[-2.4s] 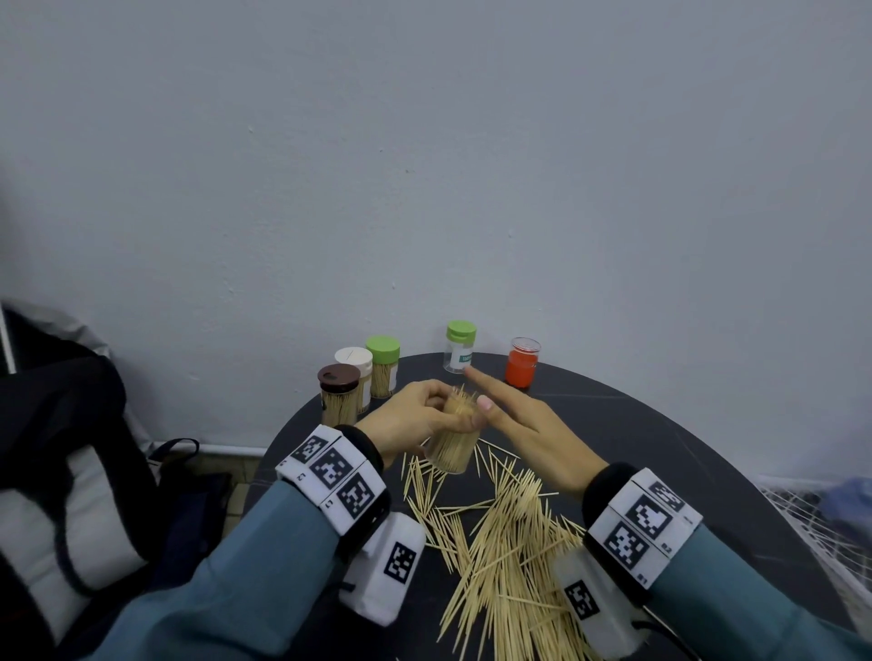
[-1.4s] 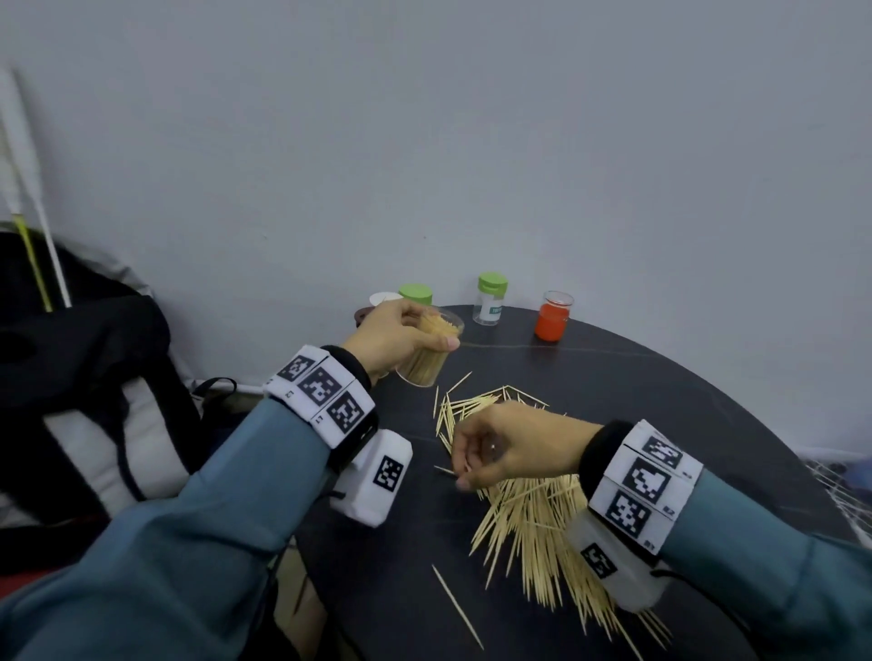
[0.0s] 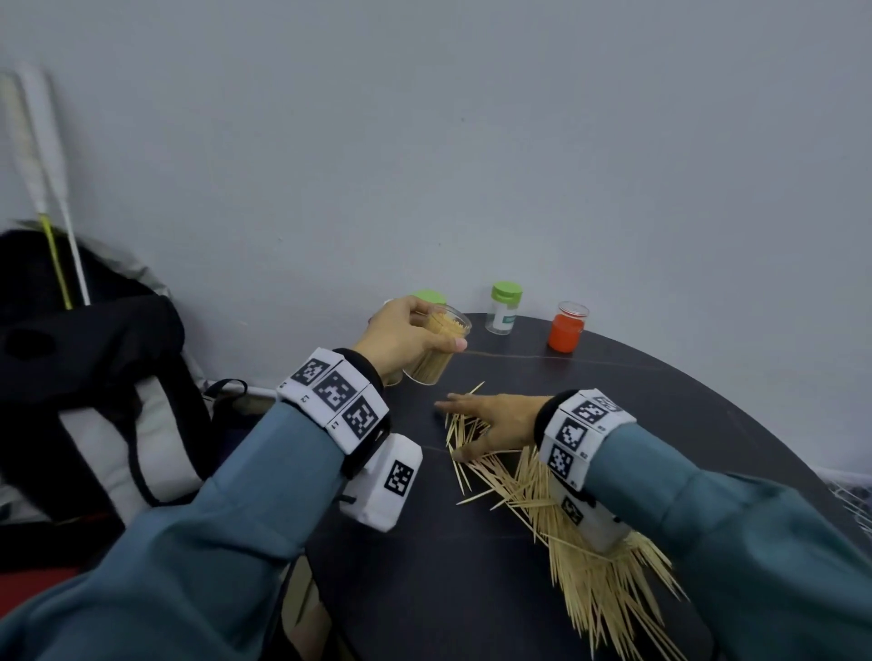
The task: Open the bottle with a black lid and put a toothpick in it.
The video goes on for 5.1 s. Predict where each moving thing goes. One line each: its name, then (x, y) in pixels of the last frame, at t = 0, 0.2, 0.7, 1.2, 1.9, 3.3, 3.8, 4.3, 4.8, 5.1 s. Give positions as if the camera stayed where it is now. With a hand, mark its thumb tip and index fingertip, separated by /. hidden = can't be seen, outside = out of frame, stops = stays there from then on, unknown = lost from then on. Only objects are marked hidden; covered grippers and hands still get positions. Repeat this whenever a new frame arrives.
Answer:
clear jar full of toothpicks: (436, 346) (435, 346) (442, 349) (456, 357) (499, 364) (520, 410) (531, 405) (615, 402) (682, 450) (652, 433)
black lid: hidden hidden hidden hidden hidden hidden hidden (791, 531) (790, 526) (794, 424)
left hand: (465, 342)/(441, 315) (461, 340)/(438, 312) (472, 348)/(448, 318) (484, 363)/(468, 324) (503, 402)/(511, 345) (547, 408)/(537, 369) (551, 397)/(548, 363) (651, 414)/(636, 366) (722, 459)/(711, 410) (690, 434)/(681, 389)
right hand: (454, 451)/(436, 403) (483, 427)/(452, 411) (539, 445)/(505, 436) (542, 489)/(506, 457) (535, 458)/(520, 452) (535, 352)/(547, 326) (551, 354)/(528, 361) (716, 397)/(700, 376) (760, 539)/(728, 494) (714, 407)/(700, 382)

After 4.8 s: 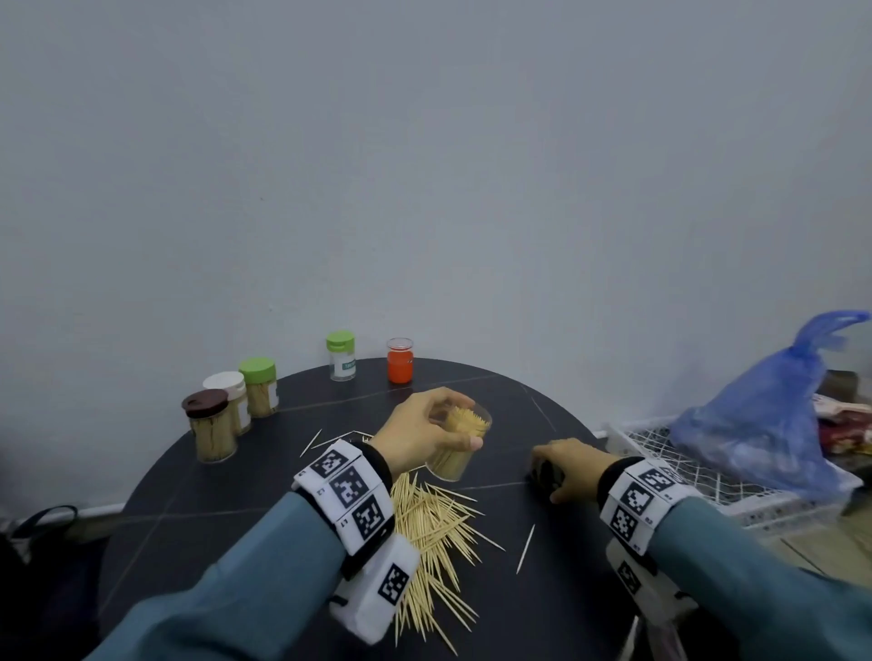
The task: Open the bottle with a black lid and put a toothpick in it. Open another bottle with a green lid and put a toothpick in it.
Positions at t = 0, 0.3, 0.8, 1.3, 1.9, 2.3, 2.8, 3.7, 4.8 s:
clear jar full of toothpicks: (458, 442) (430, 435) (364, 445) (359, 443) (367, 447) (276, 453) (200, 459) hidden hidden
black lid: (548, 476) (490, 402) (390, 404) (379, 406) (384, 416) (290, 415) (200, 421) (177, 425) (177, 425)
clear jar with green label: (342, 364) (342, 364) (342, 364) (342, 364) (342, 364) (342, 364) (342, 364) (342, 364) (357, 379)
green lid: (341, 341) (341, 341) (341, 341) (341, 341) (341, 341) (341, 341) (341, 341) (341, 341) (358, 352)
left hand: (480, 440)/(475, 404) (453, 428)/(448, 393) (397, 439)/(388, 404) (393, 439)/(378, 405) (398, 451)/(387, 406) (305, 446)/(288, 412) (222, 445)/(200, 434) (332, 381)/(320, 350) (365, 369)/(349, 342)
right hand: (546, 493)/(525, 465) (466, 401)/(461, 385) (376, 405)/(376, 387) (364, 408)/(370, 393) (365, 412)/(370, 401) (408, 455)/(404, 450) (416, 473)/(409, 458) (444, 449)/(441, 435) (451, 433)/(444, 422)

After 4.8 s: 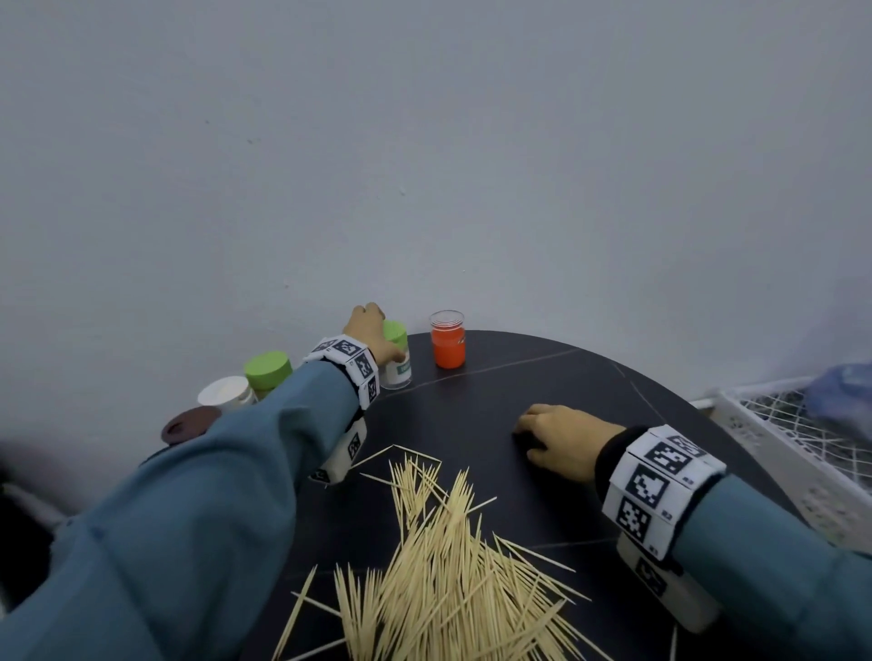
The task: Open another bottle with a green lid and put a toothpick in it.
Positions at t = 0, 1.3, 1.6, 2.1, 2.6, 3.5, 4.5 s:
clear jar with green label: (395, 368) (387, 526) (397, 518) (397, 505) (396, 500) (401, 496) (402, 507)
green lid: (394, 334) (336, 627) (344, 596) (557, 598) outside stops
small bunch of toothpicks: hidden hidden hidden hidden hidden (530, 599) (508, 437)
left hand: (404, 356)/(382, 321) (436, 533)/(411, 448) (429, 527)/(415, 454) (420, 521)/(414, 441) (422, 507)/(408, 436) (428, 507)/(412, 432) (426, 514)/(412, 440)
right hand: (524, 445)/(511, 424) (399, 505)/(408, 442) (432, 476)/(418, 410) (563, 518)/(562, 467) (465, 625)/(520, 528) (485, 546)/(501, 515) (502, 411)/(491, 414)

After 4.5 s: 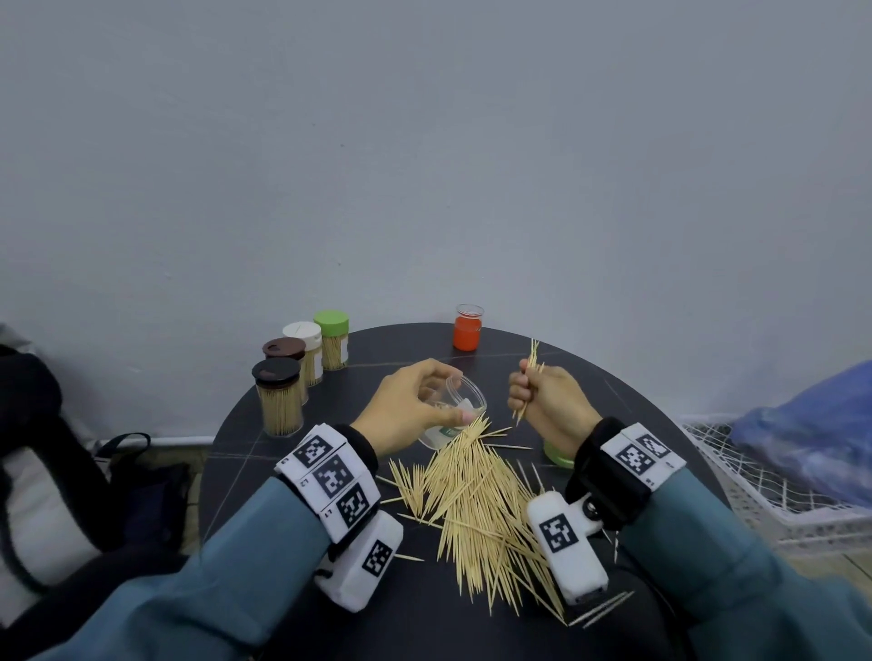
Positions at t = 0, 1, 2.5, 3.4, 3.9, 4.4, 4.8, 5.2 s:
small bunch of toothpicks: (527, 380) (476, 399) hidden hidden hidden hidden hidden hidden
bunch of toothpicks: hidden hidden hidden (523, 518) (513, 485) (503, 456) (505, 432) (504, 400)
left hand: (474, 414)/(462, 373) (490, 409)/(478, 377) (487, 406)/(473, 373) (482, 404)/(468, 371) (480, 405)/(467, 371) (474, 397)/(457, 364) (464, 395)/(448, 364) (461, 401)/(443, 373)
right hand: (524, 365)/(520, 361) (517, 346)/(499, 350) (511, 491)/(541, 485) (496, 510)/(514, 484) unknown

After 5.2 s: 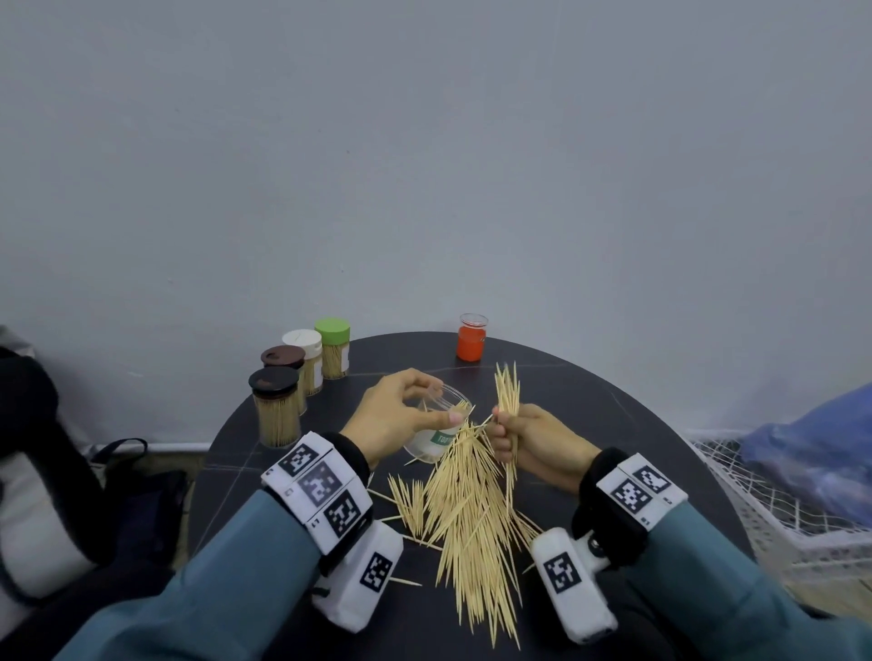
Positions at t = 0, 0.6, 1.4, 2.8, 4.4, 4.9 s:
bunch of toothpicks: (508, 414) (486, 329) (458, 401) hidden hidden hidden
left hand: (463, 415)/(446, 385) (460, 425)/(443, 389) (478, 412)/(462, 374) (470, 408)/(455, 369) stops
right hand: (492, 408)/(495, 412) (480, 312)/(466, 318) (468, 378)/(452, 379) (547, 435)/(549, 437) unknown

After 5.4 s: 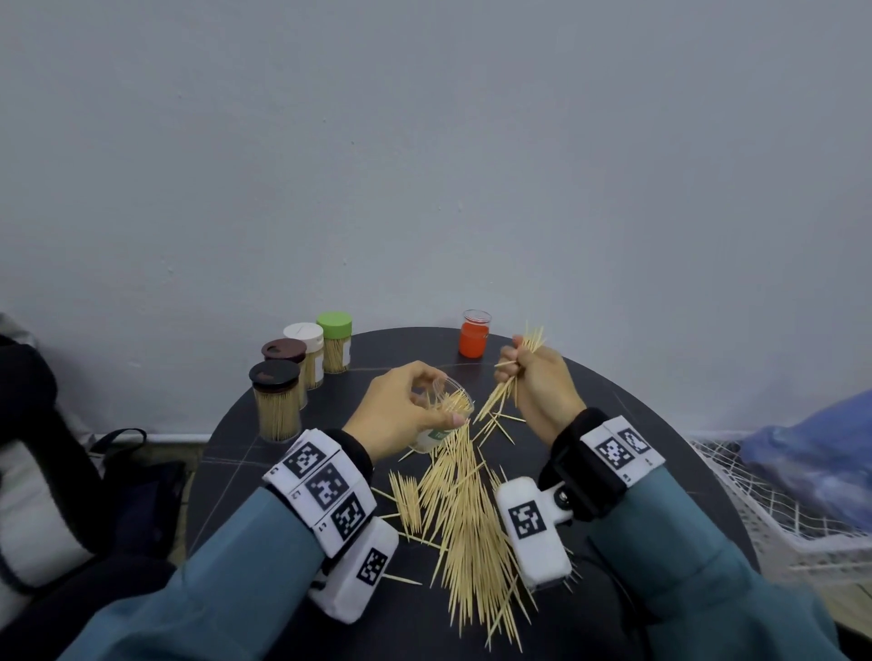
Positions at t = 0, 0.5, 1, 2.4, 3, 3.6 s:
clear jar with green label: (440, 416) (451, 424) (456, 422) (439, 402) (426, 388) (422, 382)
bunch of toothpicks: (508, 380) (485, 370) (480, 372) (448, 391) (430, 392) (429, 386)
left hand: (467, 415)/(451, 375) (478, 418)/(465, 385) (478, 408)/(463, 384) (467, 411)/(454, 361) (455, 419)/(447, 358) (449, 403)/(431, 350)
right hand: (518, 345)/(510, 335) (489, 340)/(475, 334) (481, 352)/(466, 345) (468, 371)/(457, 352) (445, 381)/(452, 374) (474, 368)/(471, 361)

